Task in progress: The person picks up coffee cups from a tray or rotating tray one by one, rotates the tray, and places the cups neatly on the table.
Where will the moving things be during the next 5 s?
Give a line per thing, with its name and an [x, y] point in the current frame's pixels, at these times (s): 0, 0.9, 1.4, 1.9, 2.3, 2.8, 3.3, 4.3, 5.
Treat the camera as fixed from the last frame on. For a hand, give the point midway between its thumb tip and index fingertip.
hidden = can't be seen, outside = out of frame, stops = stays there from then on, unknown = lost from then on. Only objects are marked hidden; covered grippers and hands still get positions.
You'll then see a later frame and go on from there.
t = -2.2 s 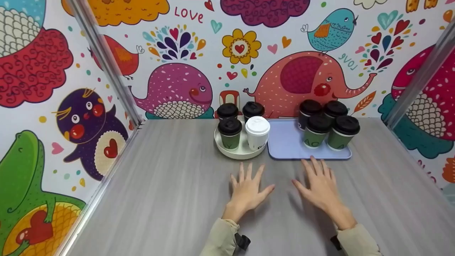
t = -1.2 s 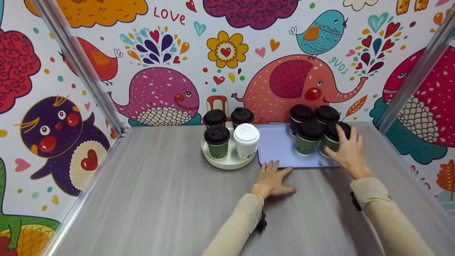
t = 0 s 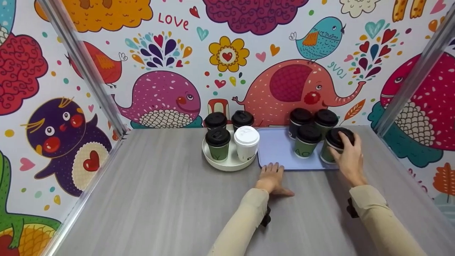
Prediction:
green coffee cup with black lid: [336, 145] [351, 154] [372, 165] [379, 170] stops
right hand: [334, 143] [349, 154] [370, 164] [377, 167] [377, 167] [380, 165] [321, 162] [300, 138] [302, 142]

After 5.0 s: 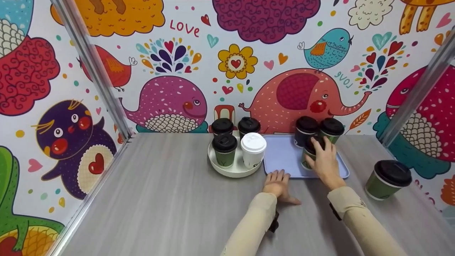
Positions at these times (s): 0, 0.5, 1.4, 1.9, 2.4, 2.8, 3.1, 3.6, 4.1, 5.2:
green coffee cup with black lid: [314, 151] [314, 154] [331, 167] [348, 180] [365, 190] [380, 197] [390, 203] [404, 209] [408, 211] [414, 211]
right hand: [308, 150] [311, 151] [328, 164] [344, 178] [361, 188] [376, 195] [386, 201] [400, 205] [404, 209] [368, 184]

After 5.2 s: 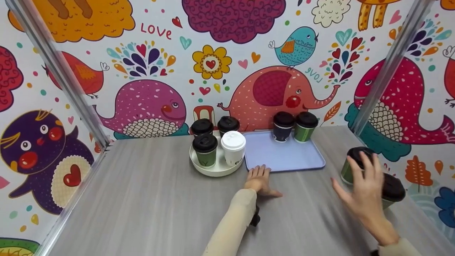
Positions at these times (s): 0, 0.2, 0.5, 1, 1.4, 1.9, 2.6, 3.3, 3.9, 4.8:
green coffee cup with black lid: [305, 127] [305, 127] [305, 127] [305, 127] [302, 126] [303, 128] [305, 136] [313, 145] [324, 160] [327, 164]
right hand: [339, 170] [321, 160] [307, 143] [305, 126] [298, 126] [301, 126] [303, 135] [311, 143] [322, 158] [325, 162]

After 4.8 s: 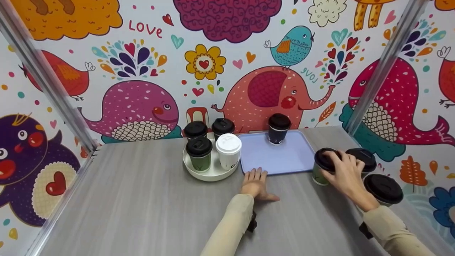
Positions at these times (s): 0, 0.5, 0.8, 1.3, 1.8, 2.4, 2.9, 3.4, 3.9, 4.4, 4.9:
black coffee cup with black lid: [278, 129] [278, 129] [278, 129] [278, 129] [278, 129] [275, 128] [276, 133] [277, 142] [279, 150] [291, 161] [322, 186]
right hand: [322, 165] [325, 165] [325, 165] [282, 165] [273, 132] [270, 124] [270, 129] [270, 137] [272, 146] [282, 157] [313, 180]

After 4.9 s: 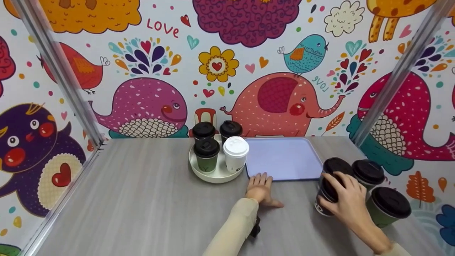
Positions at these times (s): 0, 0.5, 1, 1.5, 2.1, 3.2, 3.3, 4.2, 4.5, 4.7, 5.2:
black coffee cup with black lid: [330, 195] [344, 205] [344, 206] [345, 205] [345, 206] [350, 205] stops
white coffee cup with white lid: [235, 154] [235, 154] [235, 154] [235, 154] [235, 154] [236, 153] [236, 153] [254, 158] [265, 162] [273, 165] [289, 168]
left hand: [276, 193] [277, 194] [276, 193] [281, 192] [235, 197] [225, 195] stops
right hand: [320, 188] [334, 198] [335, 198] [337, 199] [337, 199] [232, 155] [232, 156] [251, 158] [263, 164] [270, 167] [288, 167]

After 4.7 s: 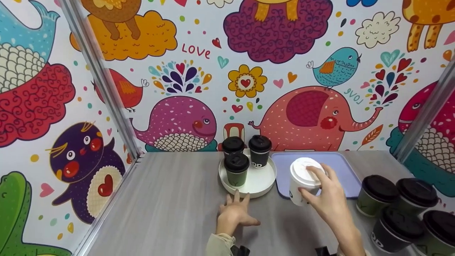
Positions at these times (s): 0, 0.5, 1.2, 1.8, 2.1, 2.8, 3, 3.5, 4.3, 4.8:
white coffee cup with white lid: [305, 181] [324, 185] [335, 186] [336, 188] [335, 187] [335, 189] [335, 187] [337, 188] [338, 191] [337, 194]
right hand: [303, 183] [323, 183] [335, 185] [338, 186] [338, 186] [338, 187] [339, 184] [336, 182] [335, 185] [335, 188]

